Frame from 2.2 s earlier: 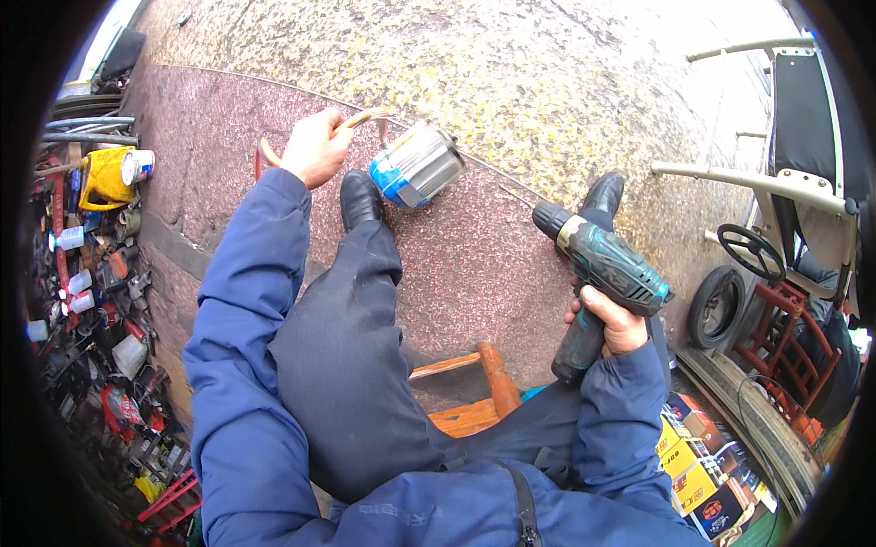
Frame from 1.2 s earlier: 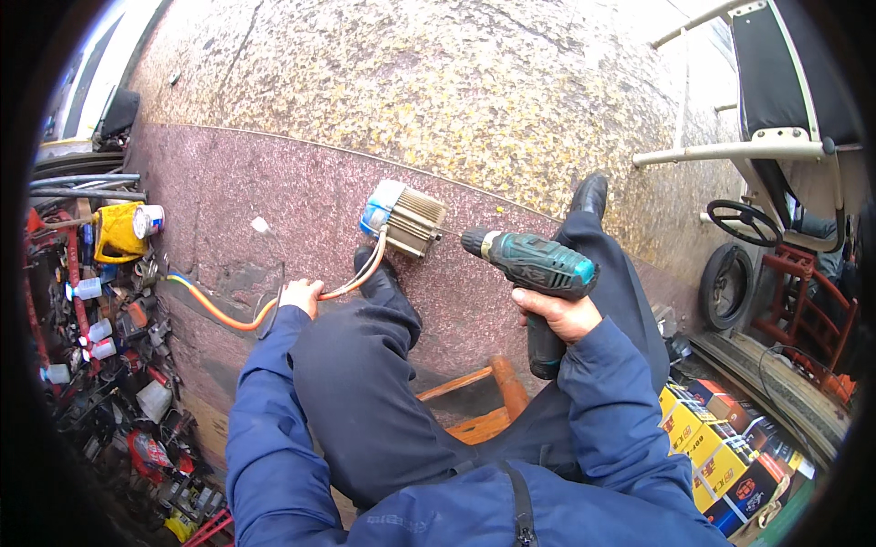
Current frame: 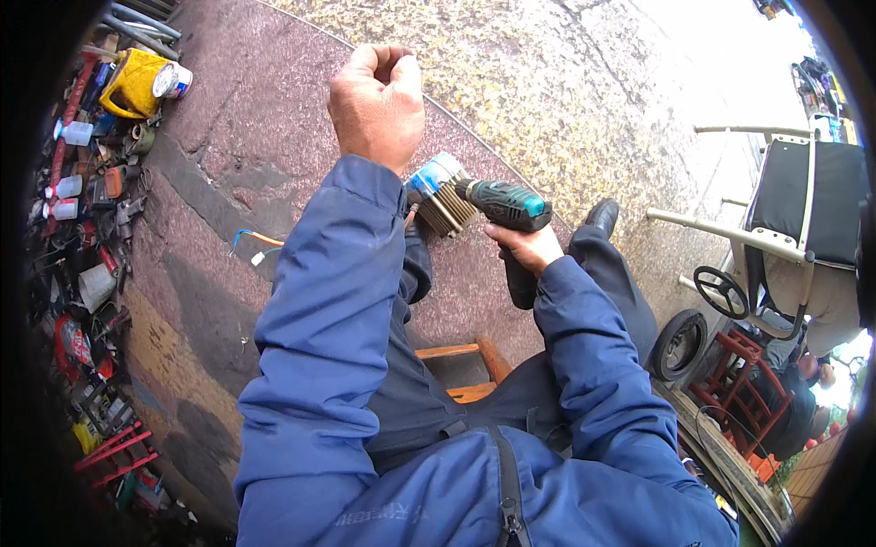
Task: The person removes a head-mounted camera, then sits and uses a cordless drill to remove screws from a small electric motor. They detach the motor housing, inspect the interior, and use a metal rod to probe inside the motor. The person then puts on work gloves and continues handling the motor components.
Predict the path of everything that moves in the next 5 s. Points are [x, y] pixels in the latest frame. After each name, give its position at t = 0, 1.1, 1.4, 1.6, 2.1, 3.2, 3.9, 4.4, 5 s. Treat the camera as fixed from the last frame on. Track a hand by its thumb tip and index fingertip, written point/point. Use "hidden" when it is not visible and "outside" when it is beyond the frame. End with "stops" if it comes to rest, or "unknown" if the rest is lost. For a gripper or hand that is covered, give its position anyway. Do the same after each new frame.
teal and black cordless drill: [509, 212] [483, 187] [484, 184] [486, 186] [521, 209] [668, 281] [615, 269] [527, 267] [510, 273]
left hand: [408, 59]/[408, 58] [399, 46]/[401, 49] [400, 47]/[401, 46] [401, 48]/[405, 50] [435, 70]/[427, 69] [531, 250]/[528, 248] [449, 151]/[425, 121] [416, 162]/[395, 168] [426, 163]/[427, 174]
right hand: [487, 233]/[489, 214] [479, 218]/[477, 189] [482, 213]/[476, 183] [483, 215]/[481, 185] [504, 236]/[505, 202] [655, 289]/[650, 280] [598, 283]/[603, 268] [530, 292]/[546, 278] [515, 299]/[529, 279]

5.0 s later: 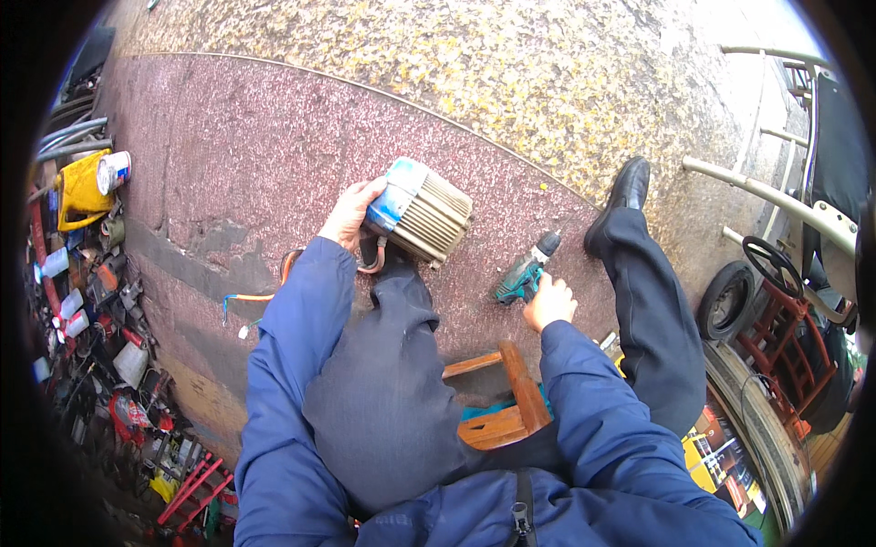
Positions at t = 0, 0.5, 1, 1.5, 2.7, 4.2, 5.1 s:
finned electric motor with blue cover and cable: [419, 212] [417, 211] [441, 239] [450, 265] [453, 233] [522, 269] [491, 278]
left hand: [381, 180]/[390, 186] [380, 170]/[393, 182] [432, 235]/[409, 207] [442, 252]/[430, 229] [438, 233]/[420, 209] [350, 188]/[355, 178] [502, 276]/[503, 249]
right hand: [533, 304]/[547, 276] [423, 190]/[430, 169] [474, 235]/[484, 221] [477, 266]/[488, 261] [471, 248]/[484, 235] [623, 251]/[609, 230] [562, 410]/[562, 391]

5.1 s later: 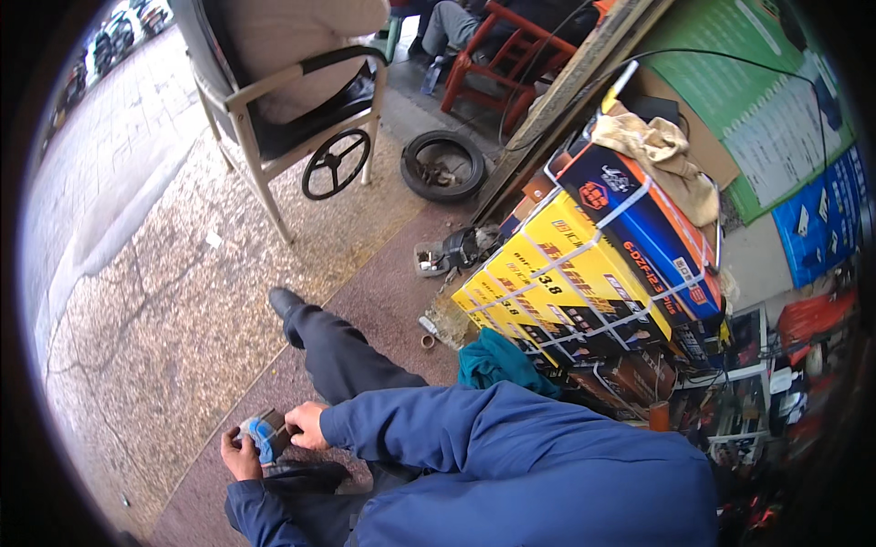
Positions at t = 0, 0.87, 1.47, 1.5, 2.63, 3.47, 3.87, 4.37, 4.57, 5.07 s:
left hand: [245, 435]/[239, 429] [285, 431]/[280, 424] [247, 455]/[254, 455] [246, 454]/[253, 454] outside outside unknown
right hand: [296, 440]/[294, 433] [319, 421]/[319, 417] [196, 421]/[200, 420] [192, 423]/[196, 421] [162, 544]/[161, 529] unknown

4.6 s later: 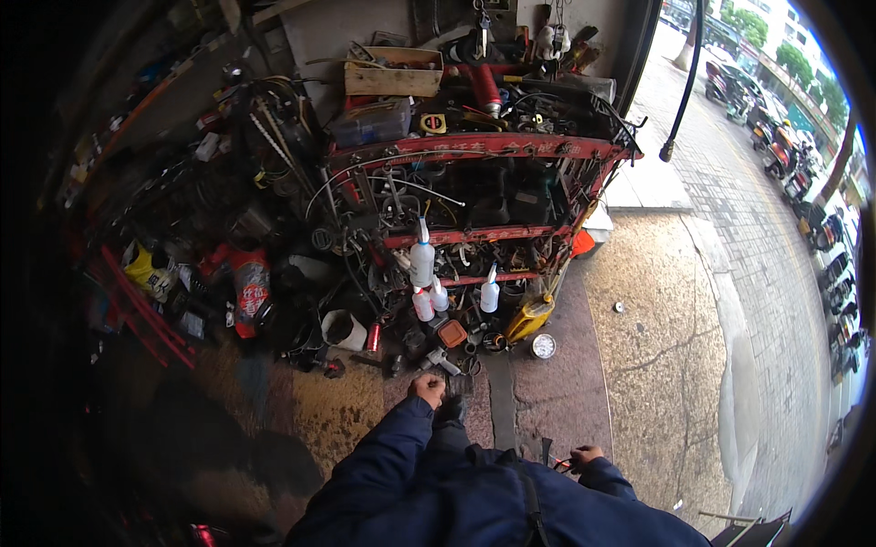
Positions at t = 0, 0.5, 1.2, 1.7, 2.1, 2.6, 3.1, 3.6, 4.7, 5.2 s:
dark metal rod with splined end: hidden hidden hidden hidden hidden hidden hidden hidden [597, 497] outside
left hand: [442, 383]/[441, 384] [438, 340]/[436, 343] [466, 338]/[463, 341] [471, 301]/[470, 306] [468, 265]/[467, 267] [455, 229]/[454, 229] [442, 209]/[437, 202] [416, 187]/[419, 186] [581, 496]/[586, 491] [579, 530]/[579, 526]
right hand: [572, 450]/[570, 453] [560, 443]/[558, 449] [568, 456]/[568, 458] [572, 469]/[570, 472] [566, 455]/[566, 456] [558, 464]/[557, 466] [537, 476]/[533, 482] [518, 470]/[516, 476] [588, 521]/[579, 517] outside

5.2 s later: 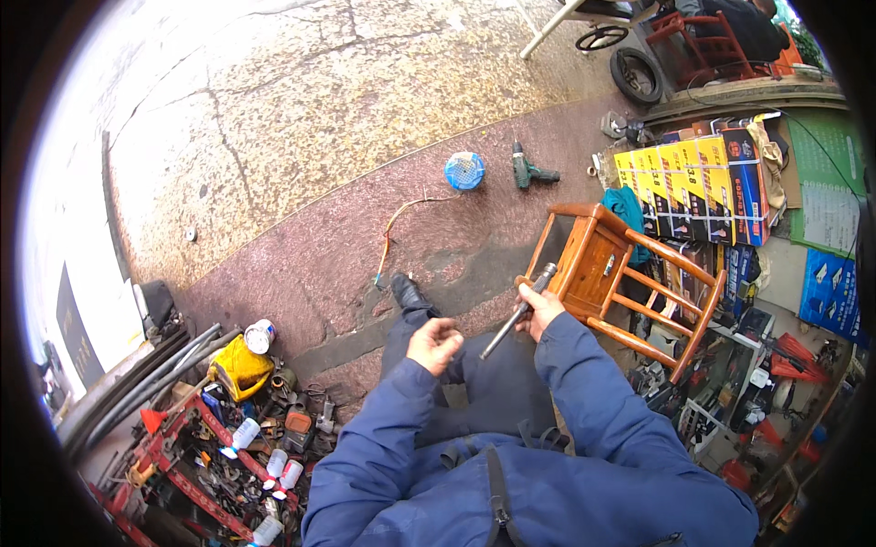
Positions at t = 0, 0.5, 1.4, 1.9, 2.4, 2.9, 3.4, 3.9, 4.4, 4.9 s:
finned electric motor with blue cover and cable: [464, 171] [464, 171] [463, 172] [448, 179] stops
dark metal rod with splined end: [520, 310] [517, 213] [484, 166] [474, 171] [475, 180] [493, 165] [479, 163] [479, 161] [479, 165] [477, 179]
left hand: [460, 338]/[455, 322] [441, 220]/[428, 216] [453, 172]/[443, 170] [426, 174]/[424, 175] [442, 172]/[418, 168] [452, 181]/[420, 164] stops
right hand: [523, 285]/[521, 296] [521, 195]/[521, 206] [474, 156]/[475, 161] [468, 161]/[466, 165] [476, 165]/[471, 173] [501, 151]/[494, 159] [487, 152]/[484, 158] [489, 149]/[485, 156] [493, 153]/[490, 160] [490, 164]/[487, 172]

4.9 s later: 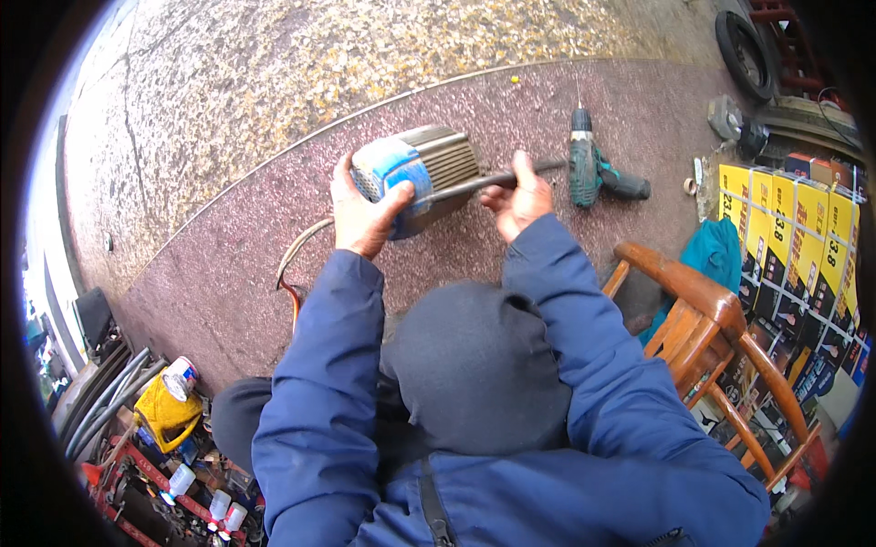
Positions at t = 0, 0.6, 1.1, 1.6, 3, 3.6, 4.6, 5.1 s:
finned electric motor with blue cover and cable: [413, 179] [419, 179] [417, 181] [430, 178] [412, 195] [409, 189] [384, 235] [385, 234]
dark metal rod with splined end: [490, 181] [524, 106] [460, 116] [507, 125] [516, 119] [487, 114] [430, 187] [425, 192]
left hand: [408, 189]/[354, 155] [411, 189]/[355, 156] [412, 191]/[354, 157] [392, 179]/[383, 169] [411, 220]/[369, 194] [406, 177]/[359, 166] [339, 236]/[323, 211] [328, 238]/[325, 217]
right hand: [524, 150]/[513, 166] [549, 84]/[535, 98] [485, 83]/[480, 99] [537, 98]/[522, 115] [522, 90]/[511, 107] [479, 93]/[479, 108] [454, 151]/[450, 167] [446, 157]/[443, 171]

